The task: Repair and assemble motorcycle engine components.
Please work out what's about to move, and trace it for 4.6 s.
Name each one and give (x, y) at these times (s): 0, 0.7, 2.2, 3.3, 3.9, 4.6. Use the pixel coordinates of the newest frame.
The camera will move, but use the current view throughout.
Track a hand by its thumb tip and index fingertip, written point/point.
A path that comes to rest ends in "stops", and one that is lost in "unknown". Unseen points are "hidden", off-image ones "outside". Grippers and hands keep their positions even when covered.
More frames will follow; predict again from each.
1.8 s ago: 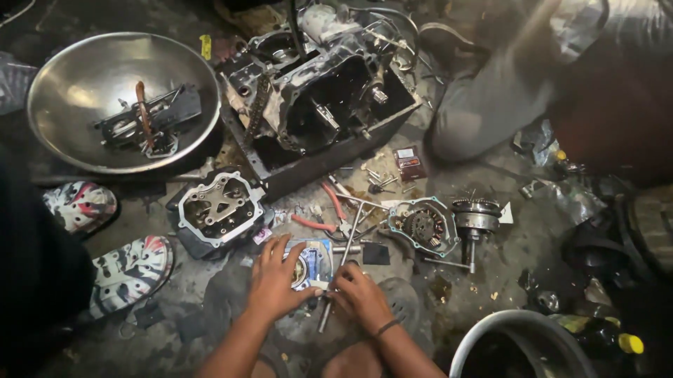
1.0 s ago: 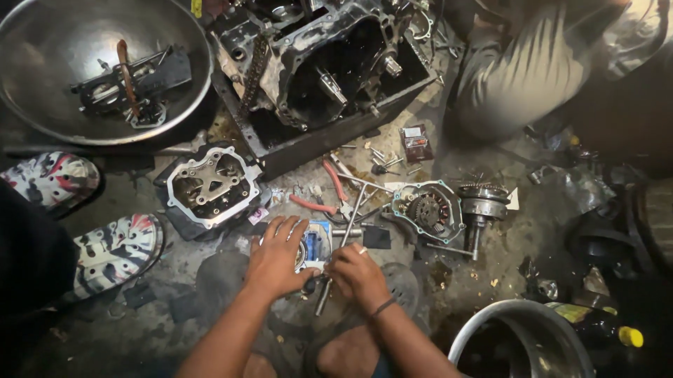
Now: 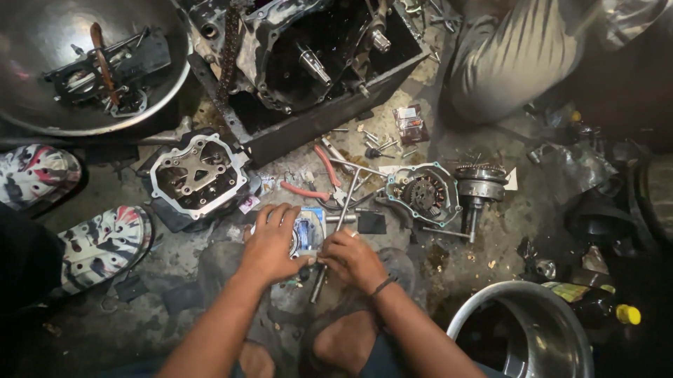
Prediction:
small metal scraper blade: (313, 256) (314, 259) (312, 249) (314, 231) (311, 247) (310, 249)
right hand: (322, 263)/(322, 257) (326, 267)/(324, 261) (324, 260)/(323, 256) (328, 240)/(326, 234) (320, 262)/(320, 256) (318, 260)/(318, 255)

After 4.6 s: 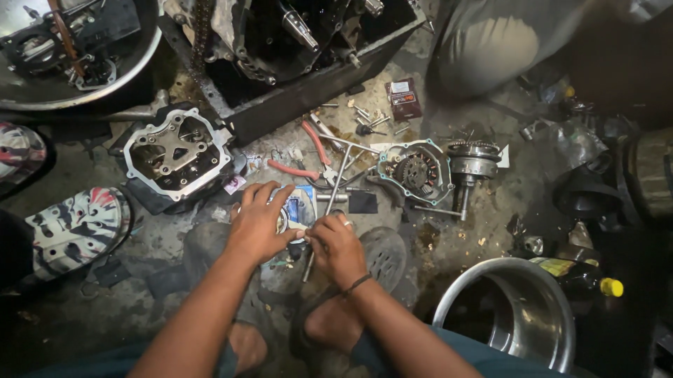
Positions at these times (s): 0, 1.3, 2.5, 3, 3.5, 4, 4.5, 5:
small metal scraper blade: (300, 228) (301, 218) (298, 219) (355, 208) (354, 211) (348, 202) (351, 204) (340, 203)
left hand: (298, 237)/(291, 187) (302, 227)/(291, 187) (296, 230)/(288, 190) (292, 245)/(293, 190) (307, 218)/(305, 204) (310, 218)/(297, 188) (290, 208)/(291, 198) (298, 182)/(310, 171)
right hand: (308, 239)/(308, 234) (312, 230)/(311, 224) (310, 227)/(310, 221) (359, 214)/(360, 214) (359, 217)/(359, 217) (351, 211)/(349, 213) (354, 215)/(352, 214) (377, 188)/(379, 186)

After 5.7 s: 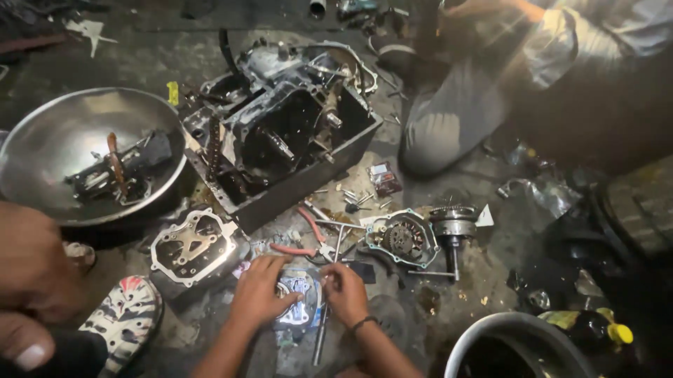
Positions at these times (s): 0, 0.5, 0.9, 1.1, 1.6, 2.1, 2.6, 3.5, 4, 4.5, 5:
small metal scraper blade: (318, 274) (306, 273) (306, 278) (324, 278) (339, 272) (331, 276) (308, 306) (314, 309) (314, 305) (314, 302) (314, 298)
left hand: (299, 297)/(289, 262) (298, 303)/(298, 266) (297, 304)/(300, 268) (298, 301)/(299, 267) (301, 294)/(307, 273) (303, 327)/(295, 270) (290, 337)/(277, 266) (291, 334)/(282, 268) (296, 332)/(285, 269) (295, 332)/(286, 270) (292, 338)/(285, 276)
right hand: (323, 280)/(325, 273) (315, 275)/(313, 270) (315, 281)/(314, 276) (324, 280)/(326, 276) (344, 278)/(343, 275) (340, 285)/(341, 278) (316, 312)/(321, 309) (323, 303)/(328, 304) (321, 309)/(327, 309) (328, 303)/(332, 301) (326, 296)/(329, 292)

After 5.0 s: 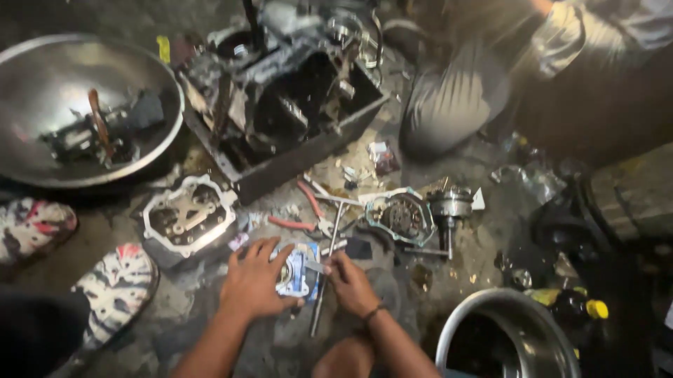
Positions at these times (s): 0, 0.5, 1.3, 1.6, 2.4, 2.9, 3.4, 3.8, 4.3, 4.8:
small metal scraper blade: (317, 268) (310, 270) (310, 272) (308, 271) stops
left hand: (297, 304)/(290, 244) (287, 297)/(304, 263) (288, 292)/(304, 263) (288, 291)/(303, 262) (288, 293)/(301, 259) (288, 294)/(300, 264) (288, 293)/(302, 257) stops
right hand: (329, 265)/(331, 262) (318, 274)/(322, 269) (316, 276)/(319, 272) (315, 273)/(318, 268) (314, 272)/(313, 268) stops

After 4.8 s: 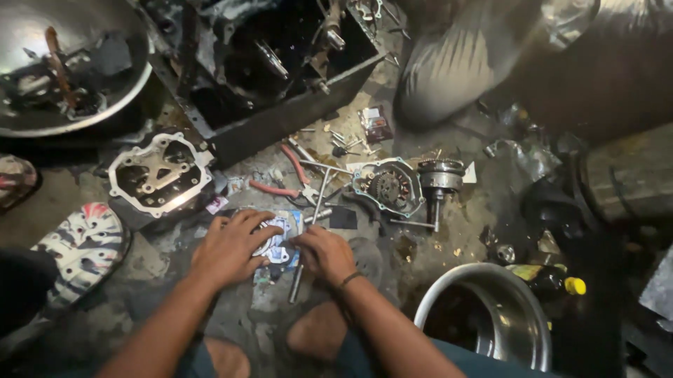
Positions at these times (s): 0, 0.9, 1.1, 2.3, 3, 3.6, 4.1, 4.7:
small metal scraper blade: (286, 244) (321, 232) (320, 230) (290, 244) (286, 239) (289, 242) (285, 241) (319, 230)
left hand: (266, 264)/(283, 226) (276, 274)/(282, 221) (284, 308)/(291, 272) (271, 264)/(286, 235) (272, 263)/(279, 234) (273, 264)/(279, 236) (271, 262)/(279, 235) (289, 286)/(288, 233)
right hand: (301, 248)/(294, 242) (331, 230)/(332, 221) (330, 229)/(328, 220) (299, 250)/(294, 242) (297, 242)/(290, 236) (298, 245)/(295, 238) (295, 244)/(294, 239) (329, 235)/(328, 225)

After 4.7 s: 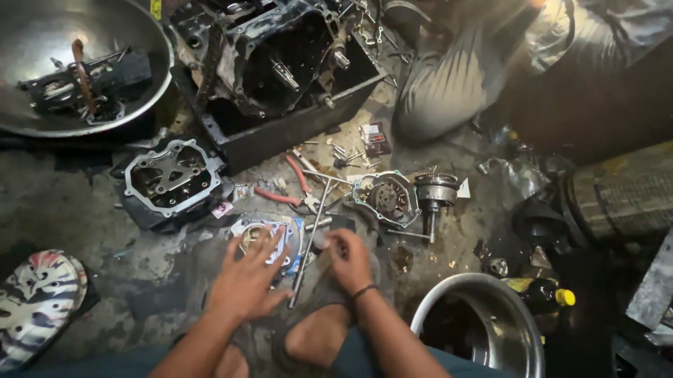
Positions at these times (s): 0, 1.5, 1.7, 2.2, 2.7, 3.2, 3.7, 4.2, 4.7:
small metal scraper blade: (320, 240) (296, 257) (294, 252) (292, 250) (292, 249) (290, 252) (292, 251) (291, 249) (290, 245)
left hand: (289, 294)/(291, 242) (289, 261)/(281, 210) (287, 259)/(282, 211) stops
right hand: (329, 246)/(329, 236) (304, 267)/(301, 259) (302, 265)/(301, 256) (299, 263)/(299, 257) (301, 262)/(299, 257) (300, 263)/(299, 257) (299, 265)/(296, 259) (301, 265)/(296, 257) (301, 264)/(294, 254)

